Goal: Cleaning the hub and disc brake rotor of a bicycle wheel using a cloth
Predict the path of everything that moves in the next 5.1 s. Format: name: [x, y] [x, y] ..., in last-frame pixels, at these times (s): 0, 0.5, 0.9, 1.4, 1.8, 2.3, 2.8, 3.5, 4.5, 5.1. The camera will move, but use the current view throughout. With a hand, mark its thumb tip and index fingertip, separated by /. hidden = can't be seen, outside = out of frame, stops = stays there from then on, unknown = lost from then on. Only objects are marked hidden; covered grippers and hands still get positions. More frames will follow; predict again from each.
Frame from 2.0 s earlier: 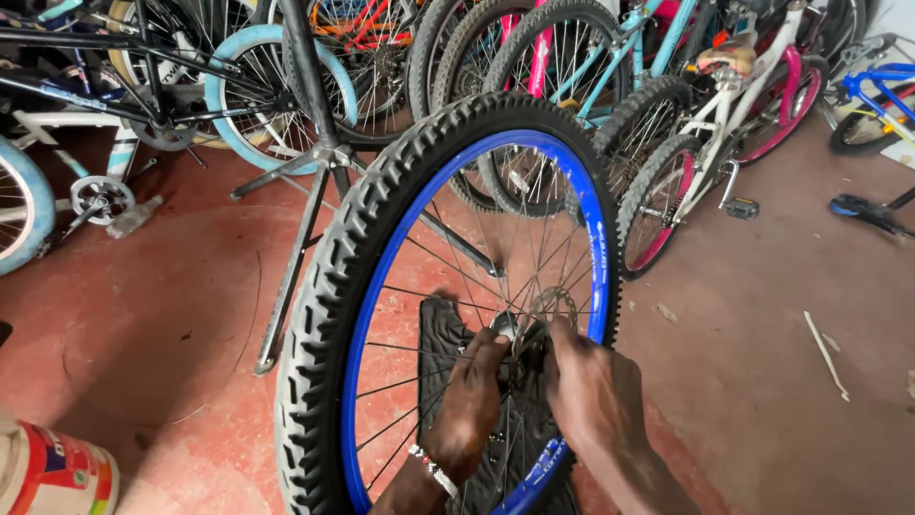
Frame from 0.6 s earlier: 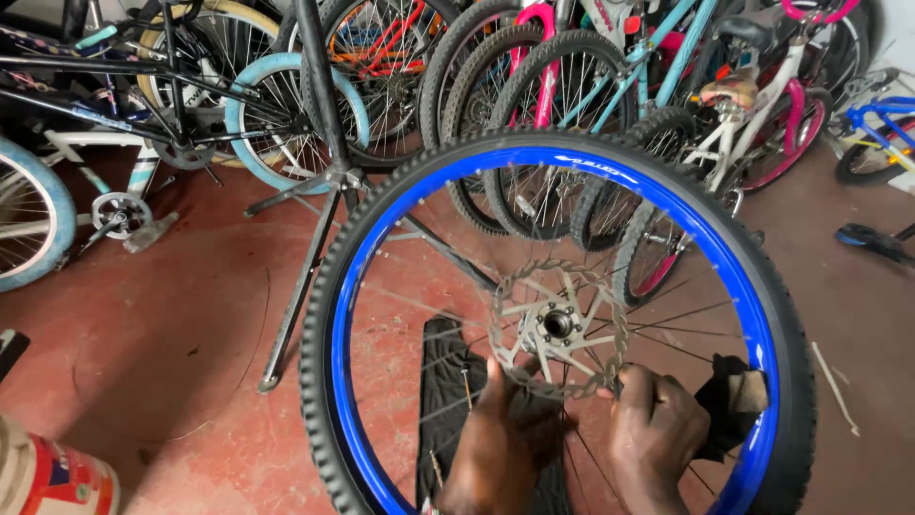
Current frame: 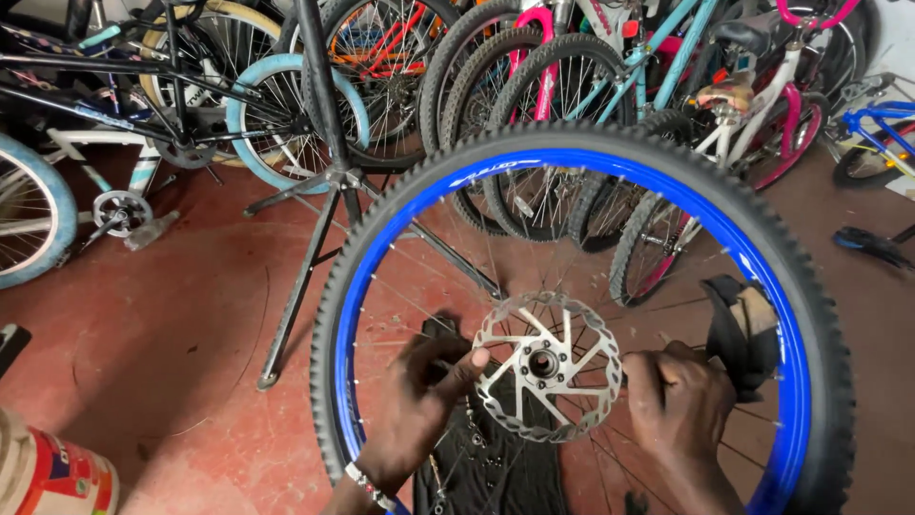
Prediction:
bicycle wheel with blue rim and disc rotor: [560, 379] [562, 389] [568, 396] [572, 401] [494, 366] [489, 371] [475, 360] [477, 362] [476, 349] [471, 355]
long black cleaning rag: [739, 340] [726, 326] [716, 303] [715, 287] [661, 333] [560, 349] [545, 363] [547, 357] [717, 416] [554, 491]
left hand: [489, 358]/[476, 355] [477, 352]/[520, 403] [443, 343]/[538, 375] [526, 421]/[563, 397] [493, 371]/[528, 369] [474, 352]/[509, 356] [470, 360]/[501, 370] [477, 371]/[506, 367] [483, 345]/[513, 355] [483, 355]/[512, 356]
right hand: [640, 361]/[642, 387] [634, 363]/[639, 384] [633, 351]/[635, 368] [643, 340]/[638, 359] [695, 324]/[710, 325] [549, 400]/[534, 375] [537, 382]/[532, 367] [551, 394]/[540, 372] [837, 335]/[837, 343] [535, 369]/[566, 366]

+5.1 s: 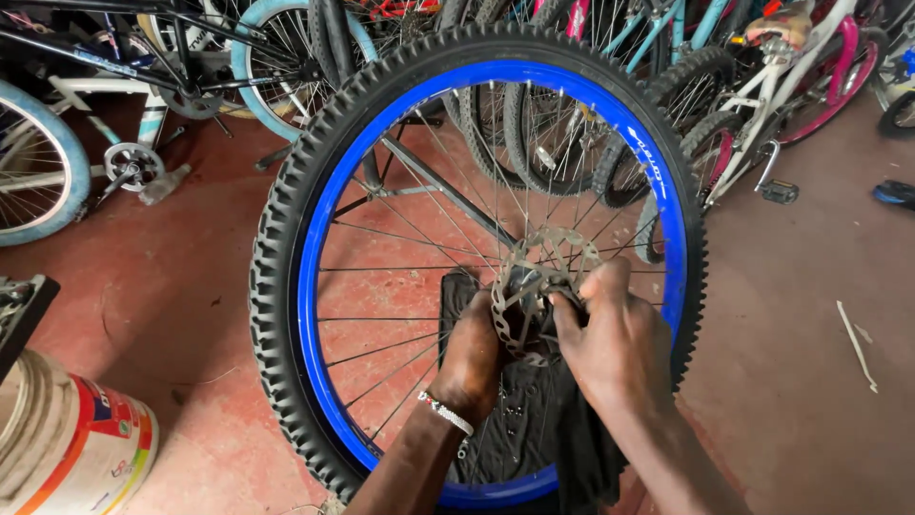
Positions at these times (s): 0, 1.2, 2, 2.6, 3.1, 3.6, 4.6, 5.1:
bicycle wheel with blue rim and disc rotor: [495, 289] [491, 282] [493, 290] [503, 288] [502, 288] [504, 287] [517, 303] [524, 298]
long black cleaning rag: [579, 422] [585, 386] [556, 304] [555, 327] [553, 336] [547, 338] [541, 326] [553, 336]
left hand: [508, 287]/[537, 292] [496, 292]/[525, 288] [488, 288]/[524, 290] [505, 293]/[538, 298] [500, 292]/[538, 292] [501, 285]/[538, 289] [485, 267]/[540, 288] [504, 297]/[530, 304]
right hand: [561, 304]/[595, 300] [611, 304]/[596, 314] [568, 320]/[558, 294] [574, 322]/[567, 305] [568, 314]/[562, 300] [562, 312]/[555, 306] [548, 328]/[559, 311] [559, 311]/[550, 317]

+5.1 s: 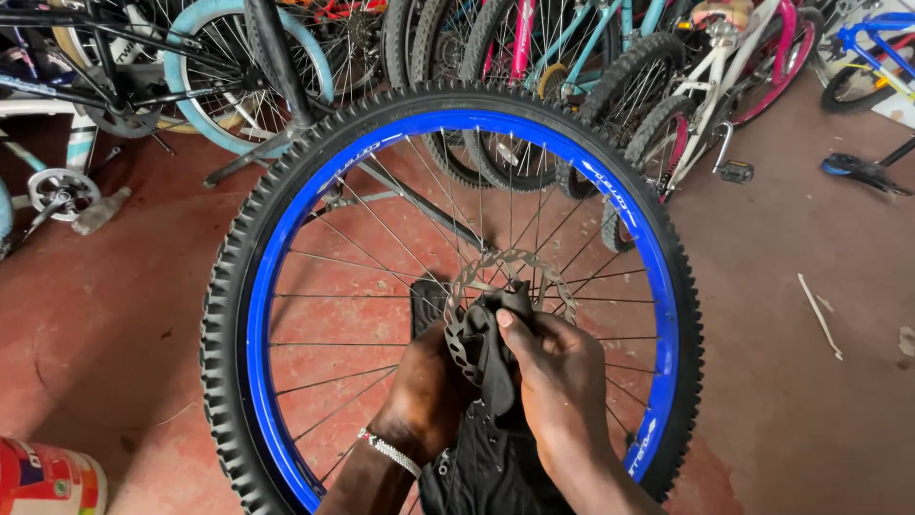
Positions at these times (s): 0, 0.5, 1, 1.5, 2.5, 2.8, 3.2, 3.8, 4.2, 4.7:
bicycle wheel with blue rim and disc rotor: [472, 318] [451, 322] [462, 311] [464, 301] [447, 304] [441, 304] [461, 292] [468, 295] [474, 294] [476, 297]
long black cleaning rag: [500, 358] [499, 340] [583, 367] [530, 331] [543, 407] [536, 387] [581, 347] [566, 371] [552, 330] [570, 357]
left hand: [453, 318]/[478, 324] [445, 307]/[486, 312] [433, 314]/[475, 308] [426, 302]/[469, 311] [451, 304]/[495, 296] [445, 298]/[493, 299] [409, 285]/[469, 296] [412, 290]/[480, 294] [419, 297]/[475, 298] [399, 280]/[447, 312]
right hand: [504, 331]/[497, 337] [523, 350]/[509, 322] [579, 283]/[566, 291] [504, 329]/[512, 304] [524, 317]/[541, 319] [539, 317]/[528, 341] [585, 275]/[564, 278] [549, 285]/[551, 281] [523, 310]/[539, 264] [550, 280]/[557, 282]

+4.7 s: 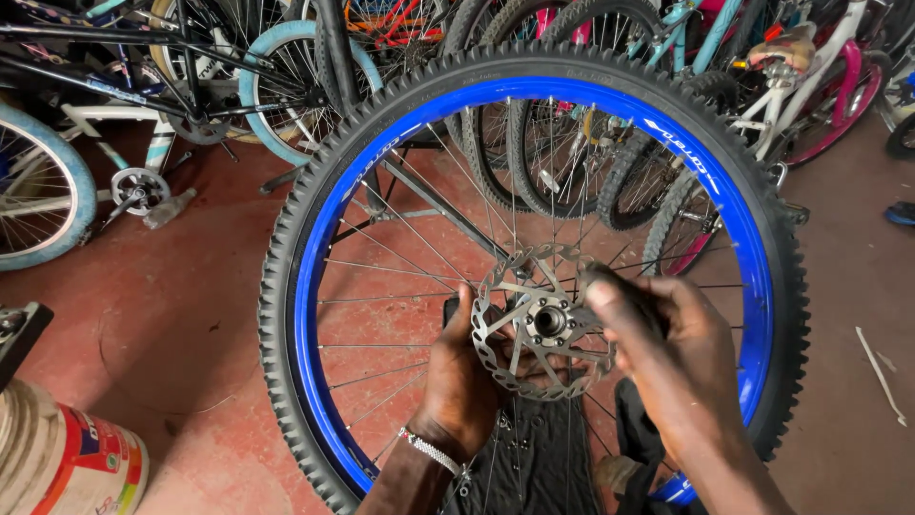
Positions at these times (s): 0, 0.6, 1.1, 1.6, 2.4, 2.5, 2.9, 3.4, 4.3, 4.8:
bicycle wheel with blue rim and disc rotor: [535, 312] [534, 316] [525, 318] [524, 313] [514, 316] [509, 312] [509, 331] [501, 336] [500, 336] [497, 349]
long black cleaning rag: [632, 379] [612, 313] [543, 322] [558, 320] [557, 330] [541, 327] [547, 355] [538, 346] [544, 348] [538, 341]
left hand: [460, 289]/[506, 324] [449, 288]/[515, 316] [451, 287]/[525, 309] [458, 283]/[541, 317] [453, 287]/[542, 309] [460, 292]/[543, 304] [468, 301]/[540, 327] [483, 313]/[552, 331] [495, 337]/[531, 337] [489, 338]/[525, 343]
right hand: [616, 300]/[620, 304] [598, 309]/[616, 305] [542, 355]/[549, 336] [564, 345]/[571, 333] [552, 377]/[563, 333] [562, 378]/[570, 339] [550, 386]/[561, 344] [562, 381]/[567, 358] [552, 374]/[566, 351] [563, 387]/[565, 356]

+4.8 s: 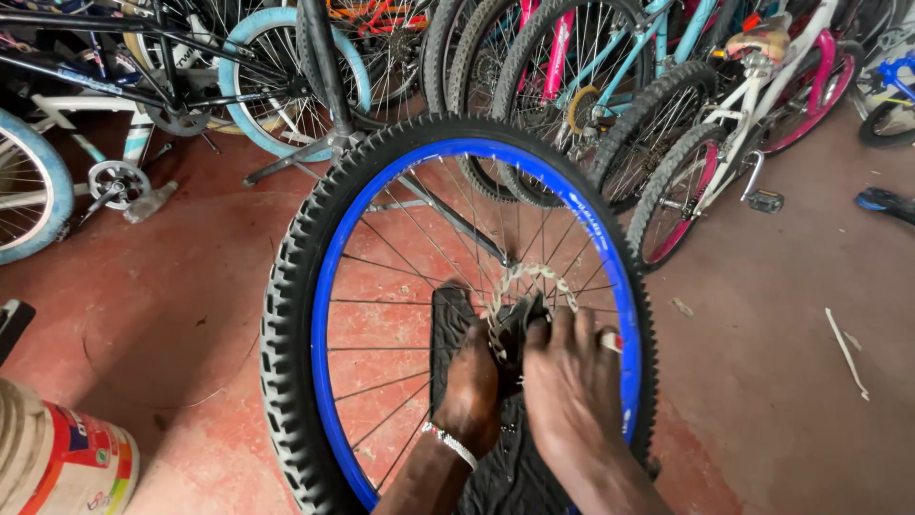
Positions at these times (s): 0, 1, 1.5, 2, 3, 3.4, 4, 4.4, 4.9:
bicycle wheel with blue rim and disc rotor: [486, 335] [490, 300] [549, 308] [542, 322] [551, 289] [536, 269] [516, 298] [499, 308] [498, 316]
long black cleaning rag: [526, 326] [780, 420] [590, 379] [550, 378] [688, 348] [703, 314] [685, 226] [653, 276] [658, 296]
left hand: [478, 324]/[513, 329] [453, 299]/[489, 301] [441, 288]/[497, 300] [402, 275]/[490, 290] [339, 248]/[320, 250] [526, 319]/[477, 236] [515, 365]/[473, 350] [517, 367]/[474, 365] [519, 376]/[482, 368]
right hand: [551, 371]/[553, 341] [805, 348]/[811, 357] [619, 355]/[589, 346] [556, 375]/[521, 360] [548, 336]/[558, 336] [552, 349]/[572, 337] [550, 371]/[548, 336] [589, 313]/[585, 331] [544, 366]/[526, 329]

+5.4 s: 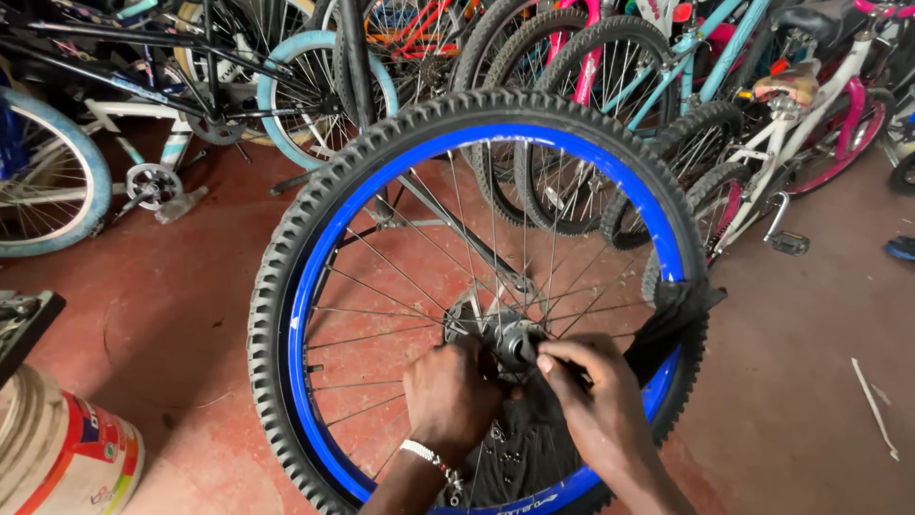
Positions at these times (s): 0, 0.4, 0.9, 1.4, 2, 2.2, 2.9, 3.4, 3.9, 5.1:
long black cleaning rag: [650, 343] [660, 333] [654, 335] [652, 341] [647, 345] [647, 343] [547, 406] [537, 388] [532, 382] [534, 416]
right hand: [544, 370]/[542, 353] [560, 360]/[563, 349] [540, 356]/[556, 363] [542, 360]/[544, 342] [548, 380]/[533, 359] [546, 372]/[546, 351] [556, 367]/[559, 370] [552, 388]/[538, 361] [547, 387]/[535, 356] [548, 370]/[560, 368]

